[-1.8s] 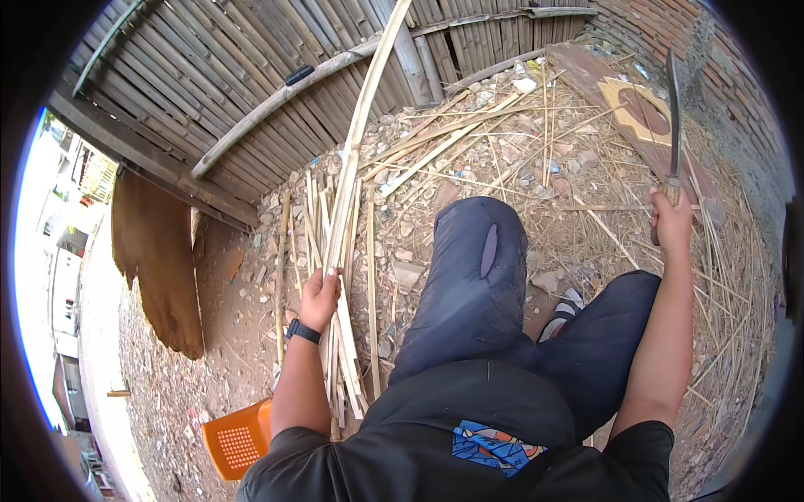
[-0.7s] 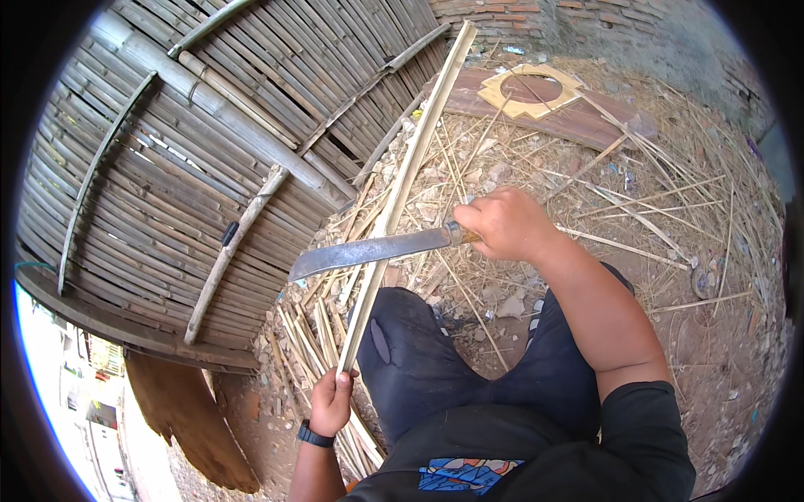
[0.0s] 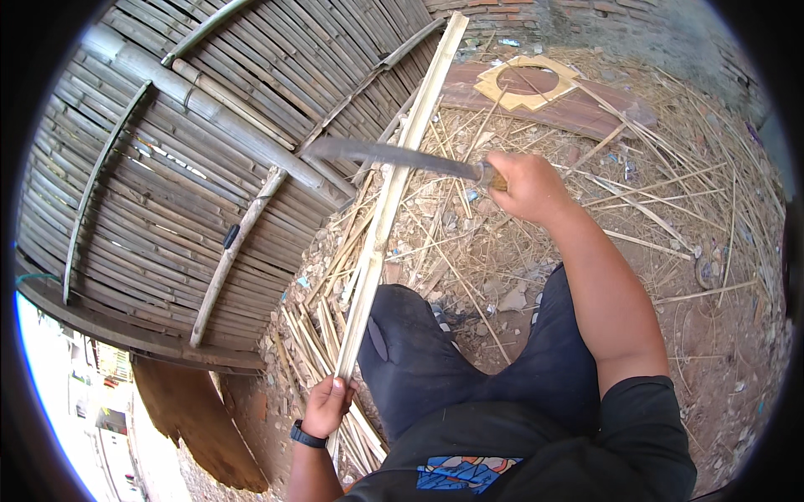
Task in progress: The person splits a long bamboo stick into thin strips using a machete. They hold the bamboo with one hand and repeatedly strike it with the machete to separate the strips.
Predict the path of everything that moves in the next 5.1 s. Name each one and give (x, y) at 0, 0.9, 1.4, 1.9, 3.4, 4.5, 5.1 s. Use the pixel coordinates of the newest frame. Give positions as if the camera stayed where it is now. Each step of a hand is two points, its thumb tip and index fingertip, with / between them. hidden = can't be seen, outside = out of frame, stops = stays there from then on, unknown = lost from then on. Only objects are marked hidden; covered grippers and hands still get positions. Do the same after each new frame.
machete: (415, 159) (402, 195) (435, 153) (474, 107) (431, 152) (404, 209) (394, 241)
left hand: (337, 378)/(355, 387) (337, 379)/(355, 391) (308, 383)/(317, 391) (300, 390)/(308, 399) (308, 364)/(311, 370) (321, 321)/(306, 317) (325, 330)/(312, 324)
right hand: (490, 191)/(494, 174) (488, 203)/(491, 188) (516, 176)/(517, 155) (533, 161)/(532, 144) (502, 193)/(500, 174) (487, 222)/(480, 202) (477, 231)/(478, 215)

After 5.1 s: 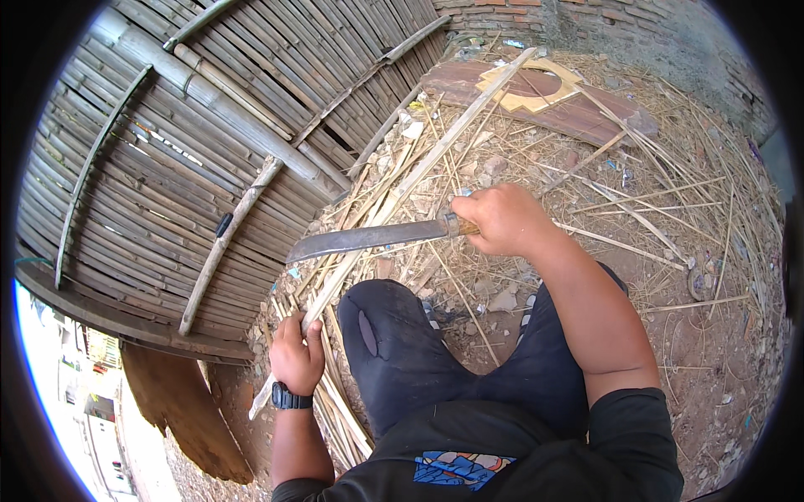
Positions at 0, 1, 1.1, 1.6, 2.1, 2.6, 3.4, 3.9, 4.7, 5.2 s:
machete: (389, 235) (405, 177) (395, 197) (386, 228) (399, 193) (427, 136) (438, 129) (442, 124) (386, 240) (392, 238)
long split bamboo strip: (381, 216) (377, 203) (376, 207) (389, 206) (399, 203) (392, 202) (387, 199) (386, 202) (396, 202) (398, 205)
left hand: (315, 321)/(303, 315) (313, 316)/(307, 317) (316, 318)/(308, 316) (326, 320)/(326, 331) (329, 326)/(339, 341) (324, 331)/(338, 348) (314, 339)/(334, 359) (313, 340)/(332, 361) stops
right hand: (474, 229)/(476, 213) (483, 208)/(485, 191) (477, 216)/(478, 199) (473, 223)/(468, 203) (485, 203)/(489, 188) (497, 182)/(503, 167) (502, 182)/(507, 170) (501, 179)/(507, 167) (469, 220)/(467, 207) (474, 214)/(475, 203)

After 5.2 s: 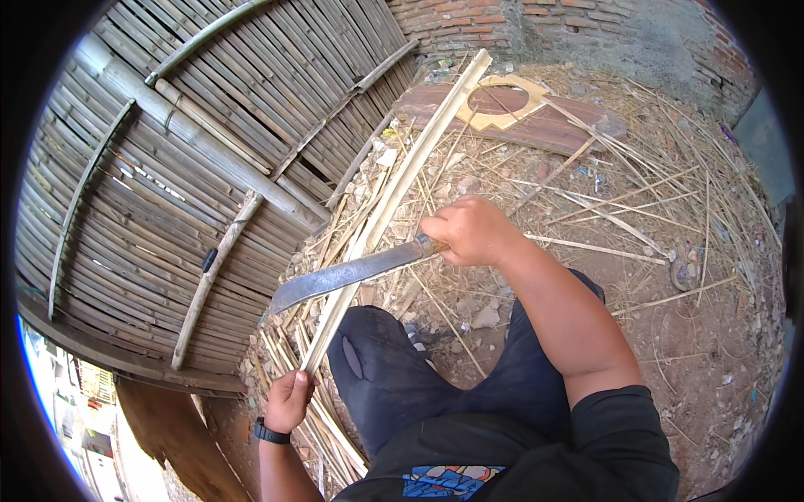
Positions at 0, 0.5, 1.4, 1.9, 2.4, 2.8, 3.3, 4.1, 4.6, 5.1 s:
machete: (367, 266) (371, 247) (442, 133) (413, 171) (453, 129) (463, 122) (438, 133) (476, 116) (448, 129) (424, 151)
long split bamboo strip: (372, 233) (378, 235) (353, 228) (340, 242) (349, 254) (355, 256) (359, 251) (354, 253) (350, 246) (351, 243)
left hand: (300, 372)/(316, 388) (299, 376)/(316, 393) (269, 393)/(271, 395) (258, 401)/(257, 400) (262, 403)/(260, 401) (268, 397)/(267, 396) (268, 394)/(267, 392) stops
right hand: (443, 236)/(443, 226) (450, 228)/(450, 215) (496, 184)/(499, 166) (487, 196)/(487, 172) (499, 185)/(503, 160) (501, 182)/(503, 159) (486, 195)/(489, 172) (496, 176)/(508, 165) (484, 187)/(492, 170) (473, 196)/(478, 177)

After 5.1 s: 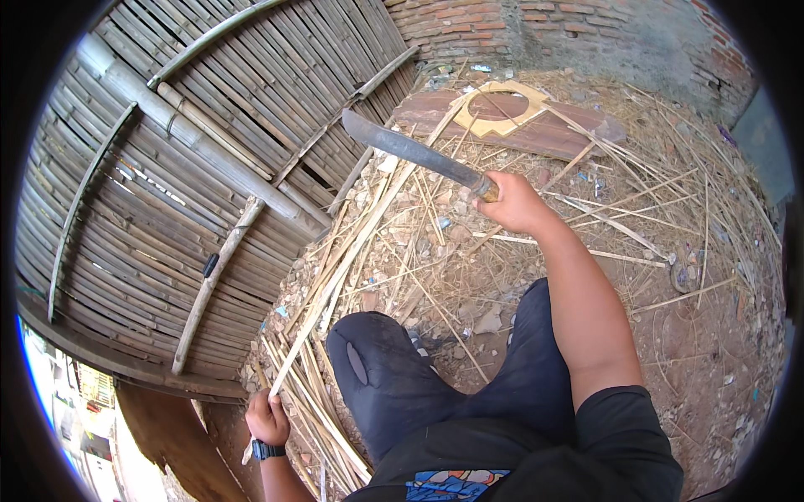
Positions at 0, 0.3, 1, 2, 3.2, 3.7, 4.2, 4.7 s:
machete: (427, 158) (456, 138) (481, 125) (409, 175) (432, 172) (446, 157) (437, 154) (471, 135)
long split bamboo strip: (354, 250) (358, 249) (363, 252) (351, 251) (368, 271) (367, 267) (362, 266) (370, 271)
right hand: (476, 203)/(481, 184) (493, 192)/(499, 178) (502, 187)/(509, 176) (479, 207)/(480, 184) (489, 211)/(490, 199) (496, 203)/(496, 185) (495, 195)/(498, 171) (504, 188)/(507, 169)

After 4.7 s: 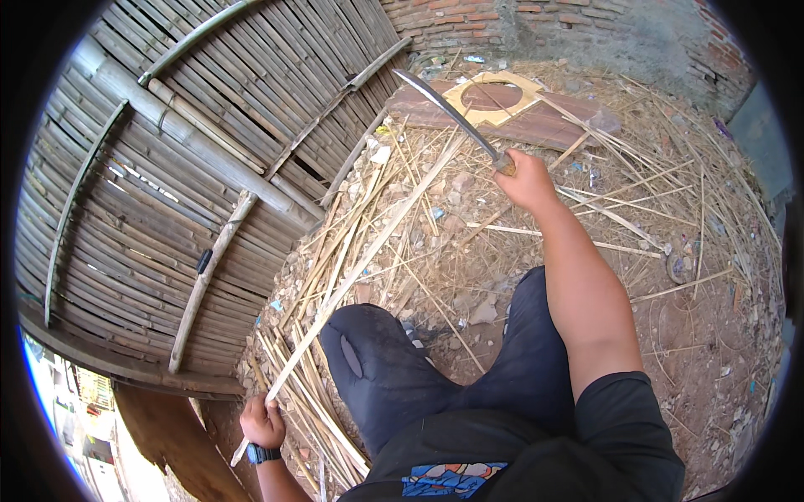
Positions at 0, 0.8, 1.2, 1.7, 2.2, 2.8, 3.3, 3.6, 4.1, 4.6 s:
machete: (462, 123) (448, 134) (435, 145) (407, 160) (383, 211) (397, 199) (430, 165) (411, 186) (376, 239) (365, 271)
long split bamboo strip: (362, 262) (368, 254) (364, 249) (357, 242) (359, 240) (360, 244) (364, 252) (362, 248) (367, 238) (370, 237)
left hand: (272, 399)/(268, 396) (272, 398)/(272, 399) (272, 398)/(274, 403) (271, 397)/(275, 405) (276, 396)/(282, 406) (275, 394)/(277, 399) (273, 396)/(272, 397) (275, 393)/(278, 398) (285, 386)/(287, 395) (300, 381)/(308, 394)
right hand: (496, 176)/(499, 157) (492, 185)/(496, 170) (487, 188)/(487, 171) (468, 202)/(467, 187) (452, 227)/(449, 210) (471, 216)/(464, 202) (479, 203)/(481, 194) (476, 212)/(478, 196) (451, 244)/(448, 229) (442, 250)/(438, 239)

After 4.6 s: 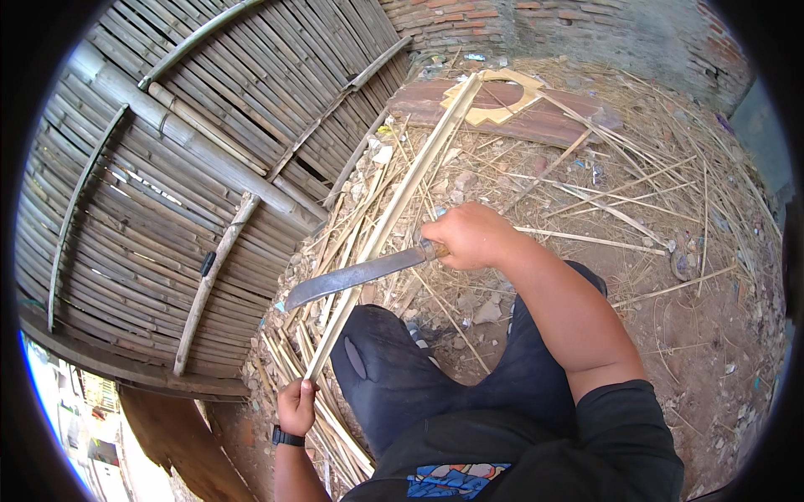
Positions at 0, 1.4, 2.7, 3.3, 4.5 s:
machete: (372, 270) (406, 187) (432, 158) (445, 141) (387, 218)
long split bamboo strip: (377, 236) (368, 232) (366, 254) (365, 257) (370, 230)
left hand: (306, 381)/(314, 393) (298, 381)/(297, 388) (283, 389)/(275, 387) (279, 396)/(273, 394) (298, 383)/(297, 387)
right hand: (449, 249)/(445, 238) (468, 221)/(466, 208) (478, 202)/(483, 191) (480, 199)/(489, 189) (460, 222)/(458, 205)

